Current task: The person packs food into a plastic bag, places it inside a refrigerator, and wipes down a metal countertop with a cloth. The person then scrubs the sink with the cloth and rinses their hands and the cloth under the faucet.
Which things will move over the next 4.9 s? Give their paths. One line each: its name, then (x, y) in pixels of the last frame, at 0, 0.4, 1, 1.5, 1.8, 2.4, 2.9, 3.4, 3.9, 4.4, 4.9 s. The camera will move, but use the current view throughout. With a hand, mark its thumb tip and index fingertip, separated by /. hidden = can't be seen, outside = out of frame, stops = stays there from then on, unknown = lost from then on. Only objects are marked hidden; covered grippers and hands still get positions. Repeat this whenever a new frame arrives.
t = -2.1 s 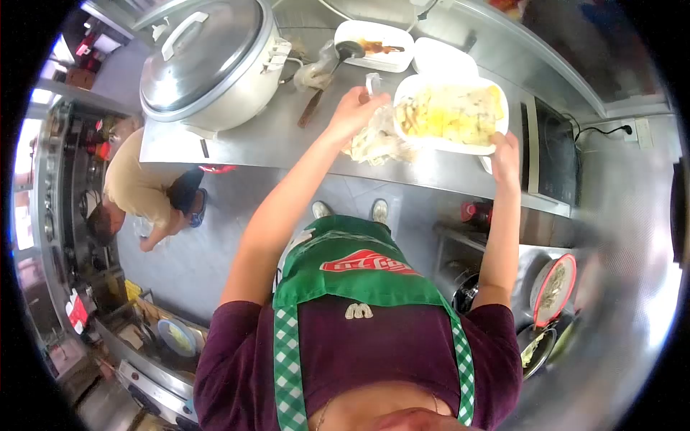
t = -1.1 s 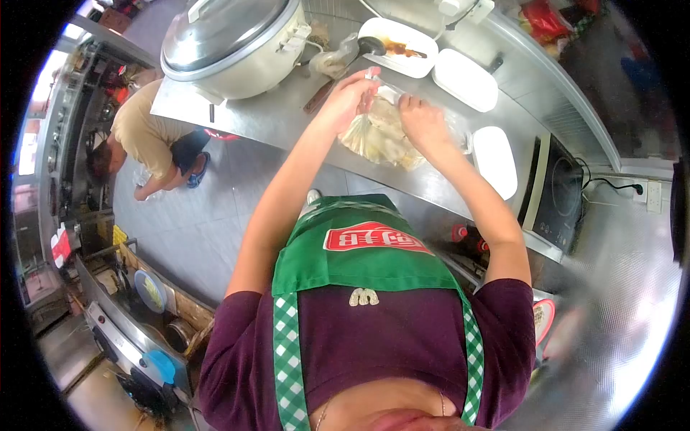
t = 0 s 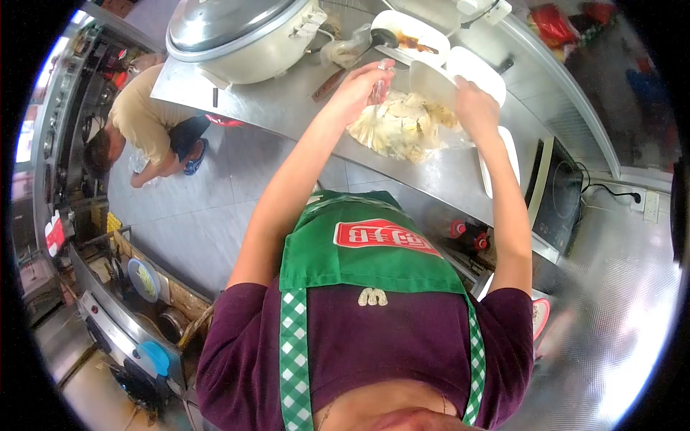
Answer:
clear plastic bag of sliced food: (397, 127) (409, 129) (425, 136) (465, 154) (465, 154) (465, 154) (465, 154) (465, 154) (428, 147) (442, 140) (425, 146)
white rectangular food tray: (433, 86) (444, 88) (478, 93) (477, 88) (473, 84) (516, 164) (515, 177) (499, 165) stops
left hand: (389, 74)/(394, 67) (397, 79)/(403, 71) (401, 83)/(403, 79) (464, 133)/(470, 127) (441, 124)/(445, 118) (434, 110)/(434, 107) (609, 204)/(607, 188) (599, 158)/(594, 149) (406, 105)/(385, 88) (394, 86)/(395, 87) (347, 134)/(352, 129)
right hand: (460, 90)/(457, 81) (475, 99)/(475, 88) (527, 115)/(524, 108) (527, 122)/(521, 113) (524, 115)/(522, 107) (538, 195)/(537, 191) (511, 191)/(504, 191) (505, 203)/(502, 208) (474, 125)/(487, 121) (490, 120)/(486, 118) (490, 130)/(487, 127)

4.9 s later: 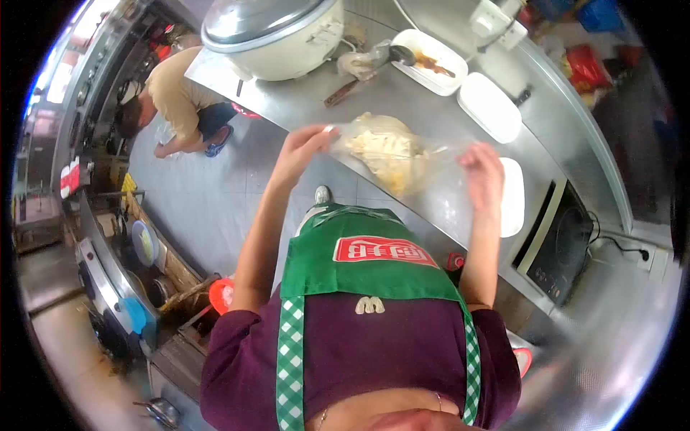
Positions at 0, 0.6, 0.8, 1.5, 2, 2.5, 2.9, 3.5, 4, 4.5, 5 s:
clear plastic bag of sliced food: (388, 153) (394, 148) (387, 167) (374, 176) (367, 183) (373, 183) (378, 174) (387, 167) (385, 169) (387, 181) (341, 221)
left hand: (327, 136)/(336, 133) (372, 114)/(374, 113) (416, 137)/(417, 135) (402, 150)/(401, 141) (404, 130)/(409, 141) (397, 116)/(401, 122) (381, 105)/(381, 112) (364, 107)/(364, 112) (357, 111)/(356, 115) (404, 125)/(404, 129) (371, 169)/(379, 158)
right hand: (477, 151)/(475, 148) (464, 143)/(466, 127) (405, 149)/(403, 131) (412, 132)/(406, 136) (408, 144)/(408, 142) (422, 145)/(426, 142) (436, 148)/(435, 139) (429, 173)/(430, 173) (438, 171)/(438, 175) (446, 154)/(442, 158) (397, 138)/(394, 141)

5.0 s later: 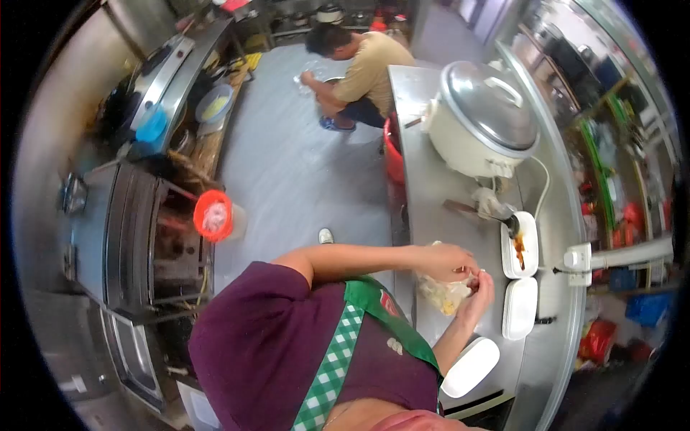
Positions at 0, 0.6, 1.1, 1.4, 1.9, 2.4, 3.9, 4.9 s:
clear plastic bag of sliced food: (444, 287) (303, 172) (261, 136) (283, 124) (303, 76) (265, 61) (280, 18) (285, 41)
left hand: (465, 276)/(472, 275) (263, 159)/(270, 159) (193, 202)/(199, 203) (195, 163)/(201, 165) (224, 120)/(229, 123) (201, 157)/(203, 160) (240, 36)/(242, 38) (248, 15)/(248, 17)
right hand: (483, 274)/(480, 273) (349, 140)/(349, 142) (286, 90)/(288, 93) (304, 78)/(305, 80) (318, 67)/(318, 67) (282, 45)/(281, 46) (292, 11)/(291, 11) (292, 40)/(289, 40)

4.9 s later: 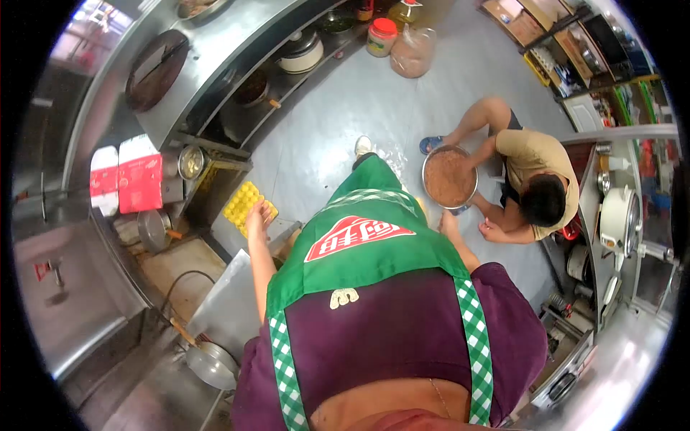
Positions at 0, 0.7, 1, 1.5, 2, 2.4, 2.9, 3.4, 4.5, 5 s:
clear plastic bag of sliced food: (422, 209) (450, 161) (470, 123) (523, 23) (541, 7) outside outside outside outside outside
left hand: (260, 200)/(264, 200) (334, 77)/(336, 81) (362, 57)/(363, 62) (457, 0)/(456, 4) (540, 16)/(544, 15) outside outside outside outside outside
right hand: (443, 209)/(443, 215) (453, 168)/(454, 171) (479, 130)/(477, 133) (541, 34)/(538, 36) (555, 1)/(555, 4) outside outside outside unknown

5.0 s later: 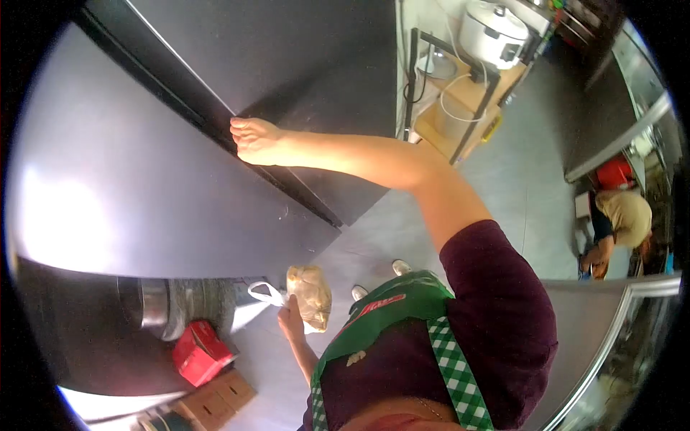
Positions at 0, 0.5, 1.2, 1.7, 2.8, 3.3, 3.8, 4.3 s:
clear plastic bag of sliced food: (308, 297) (315, 296) (314, 293) (309, 299) (143, 203) (152, 146) (151, 259) (151, 259)
dark grey refrigerator door: (302, 75) (321, 80) (457, 90) (452, 90) (475, 98) (485, 110) (469, 97) (452, 115)
left hand: (291, 295)/(295, 309) (295, 289)/(291, 304) (302, 279)/(302, 288) (298, 272)/(304, 277) (114, 96)/(123, 96) (157, 79)/(161, 94) (178, 112)/(180, 109) (340, 296)/(348, 283)
right hand: (248, 144)/(247, 135) (244, 120)/(256, 128) (477, 271)/(485, 232) (505, 253)/(509, 224) (496, 261)/(503, 239) (499, 271)/(502, 243) (494, 258)/(507, 241) (464, 292)/(471, 277)

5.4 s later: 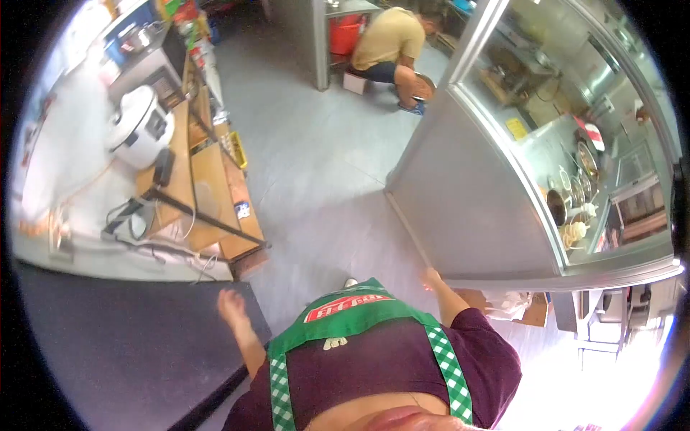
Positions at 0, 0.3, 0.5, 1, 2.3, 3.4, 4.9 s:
left hand: (228, 293)/(225, 290) (272, 202)/(273, 200) (265, 158)/(266, 161) (339, 64)/(341, 69) (475, 54)/(475, 58) (505, 43)/(504, 46) outside
right hand: (418, 275)/(420, 279) (390, 229)/(393, 233) (363, 190)/(366, 192) (378, 173)/(376, 176) (450, 132)/(449, 135) (520, 108)/(520, 109) (450, 21)/(451, 23)

